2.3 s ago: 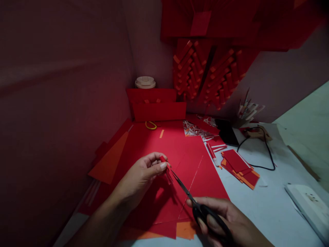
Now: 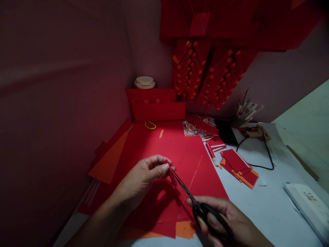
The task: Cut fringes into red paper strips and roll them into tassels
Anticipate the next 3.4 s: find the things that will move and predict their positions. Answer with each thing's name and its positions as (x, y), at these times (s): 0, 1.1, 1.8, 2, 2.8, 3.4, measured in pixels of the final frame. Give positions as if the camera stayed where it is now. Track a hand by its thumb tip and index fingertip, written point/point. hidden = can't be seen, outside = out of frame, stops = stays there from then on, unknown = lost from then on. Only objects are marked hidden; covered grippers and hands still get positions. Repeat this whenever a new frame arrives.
black-handled scissors: (198, 207) (198, 206) (198, 207) (198, 207) (200, 181) (197, 182)
fringed red paper strip: (171, 172) (173, 173) (173, 173) (173, 173) (163, 167) (172, 167)
left hand: (171, 166)/(170, 165) (173, 168)/(171, 168) (173, 169)/(171, 168) (174, 169)/(171, 167) (163, 158)/(162, 156) (174, 170)/(178, 169)
right hand: (204, 214)/(186, 205) (203, 217)/(186, 205) (205, 218)/(187, 206) (203, 217)/(185, 205) (206, 190)/(199, 175) (208, 193)/(198, 182)

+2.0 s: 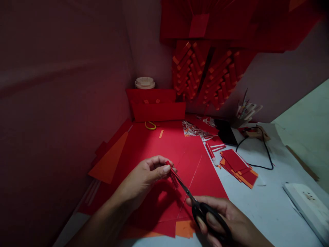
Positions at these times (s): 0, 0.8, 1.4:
black-handled scissors: (197, 206) (199, 181) (197, 181)
fringed red paper strip: (172, 172) (163, 167) (172, 167)
left hand: (173, 168)/(171, 167) (163, 157)/(162, 155) (173, 170)/(177, 168)
right hand: (202, 216)/(184, 204) (205, 190)/(199, 175) (208, 193)/(197, 182)

